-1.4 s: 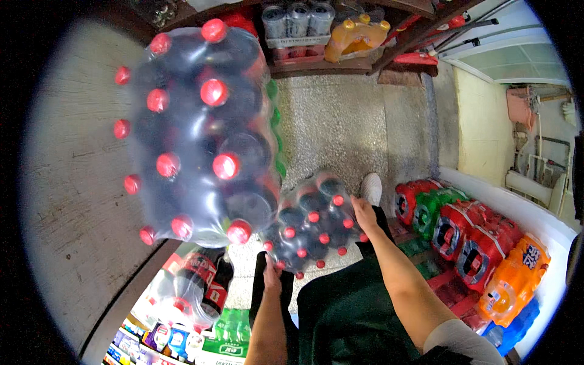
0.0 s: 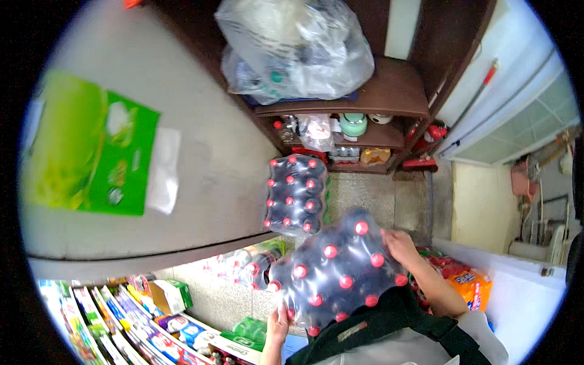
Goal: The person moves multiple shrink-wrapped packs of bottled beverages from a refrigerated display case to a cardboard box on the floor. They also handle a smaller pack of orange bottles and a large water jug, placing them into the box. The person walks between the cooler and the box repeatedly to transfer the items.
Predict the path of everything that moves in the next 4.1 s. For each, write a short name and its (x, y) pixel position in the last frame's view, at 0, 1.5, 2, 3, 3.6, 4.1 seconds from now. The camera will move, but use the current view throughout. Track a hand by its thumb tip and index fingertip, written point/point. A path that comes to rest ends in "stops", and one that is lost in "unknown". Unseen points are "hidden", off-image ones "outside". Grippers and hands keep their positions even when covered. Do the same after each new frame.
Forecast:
shrink-wrapped twelve-pack of cola bottles: (338, 272) (281, 199) (270, 197) (274, 189) stops
left hand: (282, 304)/(292, 315) (267, 244)/(277, 250) (268, 241)/(264, 255) (378, 201)/(373, 198) (378, 157)/(373, 137) (379, 180)/(382, 176)
right hand: (385, 230)/(384, 241) (267, 146)/(278, 148) (267, 138)/(276, 135) (403, 215)/(411, 202) (382, 236)/(388, 229) (376, 245)/(379, 240)

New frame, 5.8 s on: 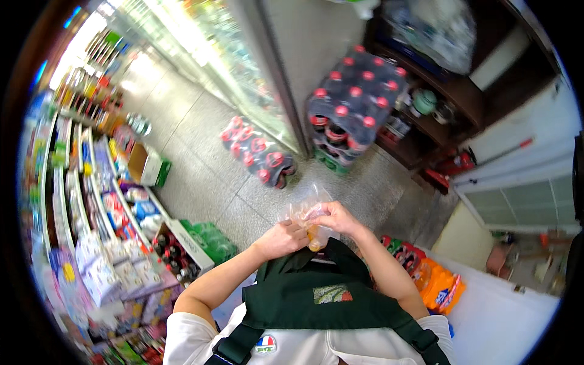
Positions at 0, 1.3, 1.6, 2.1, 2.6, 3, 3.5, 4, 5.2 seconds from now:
clear plastic wrap of orange soda pack: (310, 217) (122, 188) (126, 183) (134, 197) (146, 205) (162, 199) (154, 210) (160, 216) (163, 220)
orange soda bottle: hidden (129, 202) (138, 201) (142, 212) (146, 259) (182, 262) (192, 264) (183, 260) (183, 260)
orange soda bottle: hidden hidden hidden hidden (144, 214) (157, 211) (148, 221) (159, 230) (162, 235)
orange soda bottle: hidden hidden hidden hidden (148, 214) (159, 207) (152, 219) (147, 229) (149, 234)
left hand: (299, 244)/(302, 241) (140, 203)/(137, 197) (149, 193)/(146, 191) (144, 199)/(142, 201) (140, 273)/(143, 274) (176, 263)/(179, 266) (185, 259)/(190, 267) (177, 235)/(185, 242) (179, 216)/(177, 217)
right hand: (312, 221)/(308, 219) (117, 186)/(116, 187) (119, 191)/(119, 193) (131, 196)/(132, 199) (147, 203)/(149, 205) (159, 198)/(163, 201) (153, 208)/(156, 212) (149, 222)/(153, 225) (149, 222)/(153, 225)

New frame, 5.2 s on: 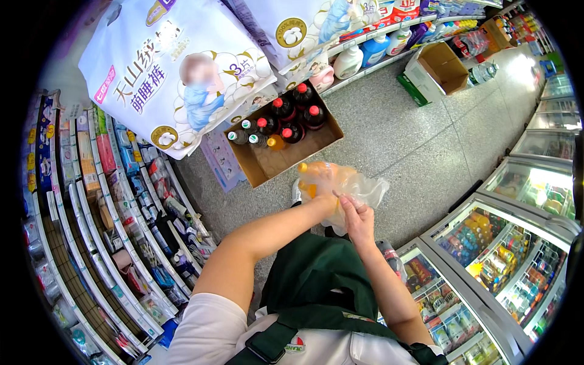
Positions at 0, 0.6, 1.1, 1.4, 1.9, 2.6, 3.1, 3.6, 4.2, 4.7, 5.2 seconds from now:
clear plastic wrap of orange soda pack: (342, 192) (337, 188) (340, 183) (337, 184) (333, 188) (337, 200) (345, 186) (345, 196) (354, 193) (372, 181) (365, 182)
orange soda bottle: (315, 191) (320, 198) (243, 177) (266, 156) stops
orange soda bottle: (324, 172) (318, 174) (293, 174) (283, 177) (282, 179) (296, 194) (314, 183) (310, 181) (347, 189) (283, 159) (292, 152)
left hand: (342, 191)/(342, 181) (329, 204)/(329, 195) (237, 178)/(234, 171) (270, 155)/(265, 150) (283, 175)/(265, 157) (297, 174)/(296, 171) (310, 173)/(303, 169) (325, 179)/(322, 173) (345, 199)/(346, 192) (273, 173)/(268, 163) (294, 158)/(290, 147)
right hand: (344, 200)/(338, 194) (339, 182)/(331, 178) (326, 175)/(319, 173) (326, 176)/(318, 175) (322, 183)/(313, 183) (326, 204)/(316, 198) (351, 186)/(341, 180) (341, 198)/(331, 195) (359, 189)/(353, 185) (370, 180)/(368, 180) (383, 187)/(386, 189)

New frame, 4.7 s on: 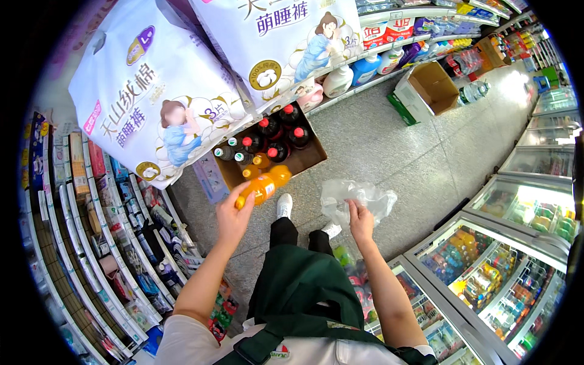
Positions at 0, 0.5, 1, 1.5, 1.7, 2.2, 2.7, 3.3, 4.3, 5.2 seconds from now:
clear plastic wrap of orange soda pack: (356, 201) (355, 198) (379, 201) (430, 162) (451, 123) (511, 93) (450, 87) stops
orange soda bottle: (263, 186) (272, 174) (256, 172) stops
left hand: (254, 196)/(250, 187) (278, 177)/(274, 166) (369, 231)/(384, 192) (418, 155)/(422, 146) (447, 116)/(447, 102) (496, 100)/(503, 91) (406, 169)/(409, 166) (399, 223)/(401, 219) (354, 241)/(356, 234) outside
right hand: (351, 204)/(349, 203) (363, 210)/(366, 212) (376, 219)/(379, 219) (432, 255)/(440, 248) (416, 277)/(421, 276) (369, 275)/(367, 280) (314, 262)/(307, 264) (239, 258)/(238, 256) (237, 286)/(235, 281) outside/(286, 358)

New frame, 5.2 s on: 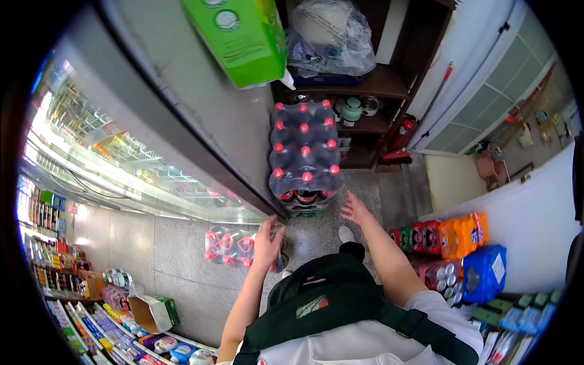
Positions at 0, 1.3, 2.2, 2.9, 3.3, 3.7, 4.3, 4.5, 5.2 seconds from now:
shrink-wrapped twelve-pack of cola bottles: (305, 148) (300, 155) (297, 160) stops
eight-pack of cola bottles with red handles: (237, 247) (237, 247) (244, 251) (247, 252) (268, 258) (312, 267) (334, 243) (335, 234) (337, 231)
left hand: (281, 229)/(272, 220) (280, 189)/(275, 198) (204, 246)/(203, 250) (217, 235)/(207, 236) (238, 255)/(224, 258) (281, 265)/(267, 274) (310, 258)/(317, 259) (316, 253)/(326, 258) (320, 251)/(320, 264)
right hand: (347, 192)/(346, 198) (333, 183)/(317, 189) (273, 238)/(283, 247) (273, 241)/(277, 245) (296, 237)/(297, 241) (340, 244)/(345, 250) (345, 215)/(354, 211) (340, 208)/(346, 204) (354, 241)/(354, 245)

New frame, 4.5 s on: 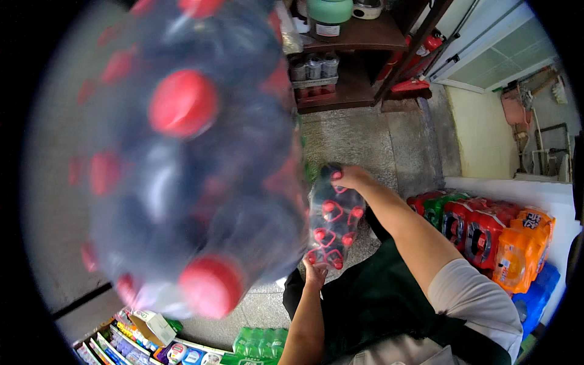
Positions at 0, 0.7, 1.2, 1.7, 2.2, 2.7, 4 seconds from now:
eight-pack of cola bottles with red handles: (333, 219) (341, 211) (337, 210) (339, 169) (334, 149) (344, 164) (344, 164)
pack of green bottles with blue caps: (246, 251) (246, 251) (246, 251) (246, 251) (246, 251) (246, 251) (244, 240)
left hand: (307, 253)/(323, 256) (312, 252)/(315, 264) (312, 245)/(326, 249) (324, 209)/(339, 207) (318, 187)/(332, 186) (326, 198)/(329, 209) (205, 263)/(208, 260)
right hand: (339, 184)/(349, 174) (363, 235)/(364, 237) (353, 239)/(340, 239) (366, 208)/(358, 209) (365, 191)/(358, 188) (358, 208)/(363, 206) (238, 256)/(251, 247)

